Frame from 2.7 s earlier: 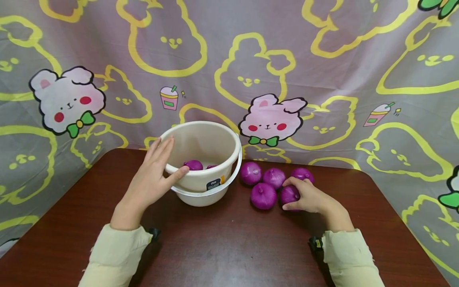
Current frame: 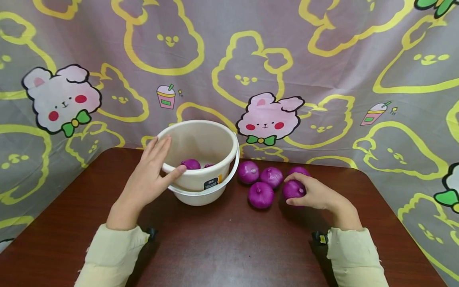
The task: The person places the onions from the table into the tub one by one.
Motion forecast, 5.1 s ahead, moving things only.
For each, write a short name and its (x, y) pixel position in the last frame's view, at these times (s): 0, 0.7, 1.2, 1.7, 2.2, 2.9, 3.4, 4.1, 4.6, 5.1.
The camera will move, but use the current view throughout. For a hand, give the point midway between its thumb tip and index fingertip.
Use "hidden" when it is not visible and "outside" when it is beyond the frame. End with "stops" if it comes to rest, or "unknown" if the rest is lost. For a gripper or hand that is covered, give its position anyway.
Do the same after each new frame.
purple onion: (293, 191) (295, 189) (295, 188) (298, 186) (299, 186) (296, 186) (291, 185) (279, 181) (273, 176) (267, 174)
right hand: (286, 193) (287, 190) (287, 190) (289, 188) (290, 187) (287, 188) (280, 188) (269, 183) (263, 178) (257, 176)

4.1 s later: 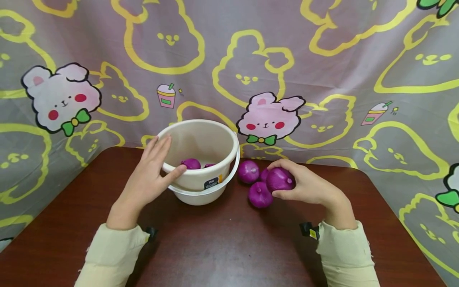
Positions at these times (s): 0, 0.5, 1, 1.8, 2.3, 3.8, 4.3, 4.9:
purple onion: (280, 181) (274, 176) (268, 174) (255, 169) (248, 164) (227, 149) (212, 143) (206, 143)
right hand: (270, 183) (264, 178) (258, 176) (245, 171) (238, 166) (216, 152) (201, 146) (194, 145)

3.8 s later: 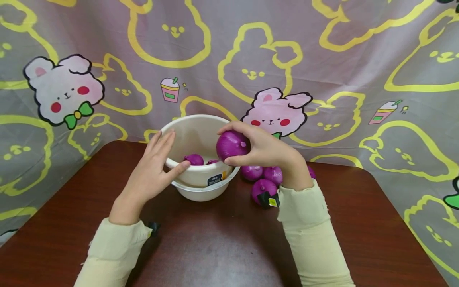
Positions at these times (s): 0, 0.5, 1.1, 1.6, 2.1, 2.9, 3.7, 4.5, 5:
purple onion: (232, 147) (217, 140) (210, 140) hidden hidden hidden hidden hidden hidden
right hand: (221, 149) (205, 142) (199, 142) (200, 142) (210, 138) (225, 155) (241, 175) (255, 182) (255, 185)

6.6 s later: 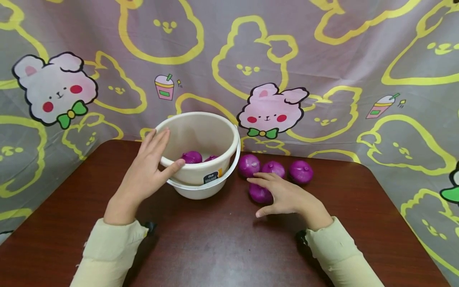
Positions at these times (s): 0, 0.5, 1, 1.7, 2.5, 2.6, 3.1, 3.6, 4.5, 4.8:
purple onion: (260, 191) (261, 198) (260, 202) (262, 201) (265, 198) (266, 197) (268, 195) (269, 193) (273, 190) (274, 188)
right hand: (251, 198) (252, 203) (254, 206) (256, 204) (259, 200) (260, 200) (261, 197) (262, 195) (264, 193) (266, 191)

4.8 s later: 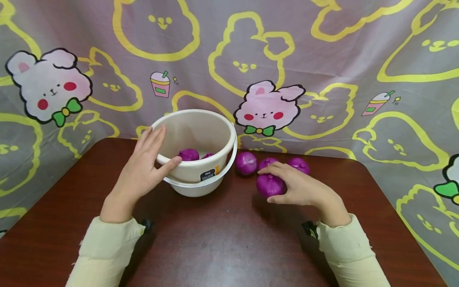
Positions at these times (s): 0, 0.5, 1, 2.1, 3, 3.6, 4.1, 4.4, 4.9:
purple onion: (271, 185) (273, 182) (276, 180) (282, 178) (283, 178) (280, 181) (274, 178) (270, 177) (262, 173)
right hand: (262, 188) (265, 186) (266, 184) (272, 180) (273, 181) (270, 183) (264, 181) (259, 180) (253, 177)

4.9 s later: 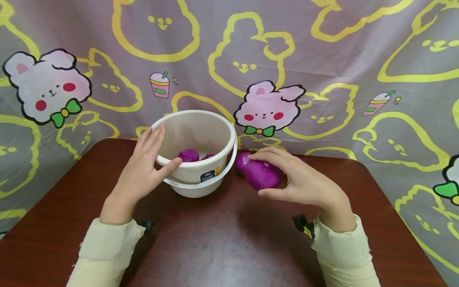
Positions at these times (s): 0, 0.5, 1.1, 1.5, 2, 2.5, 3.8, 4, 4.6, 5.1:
purple onion: (263, 174) (253, 170) (245, 169) (239, 168) (234, 161) (228, 157) (210, 142) (209, 141) (206, 140) (200, 155)
right hand: (253, 178) (244, 174) (235, 173) (229, 172) (223, 164) (217, 160) (200, 143) stops

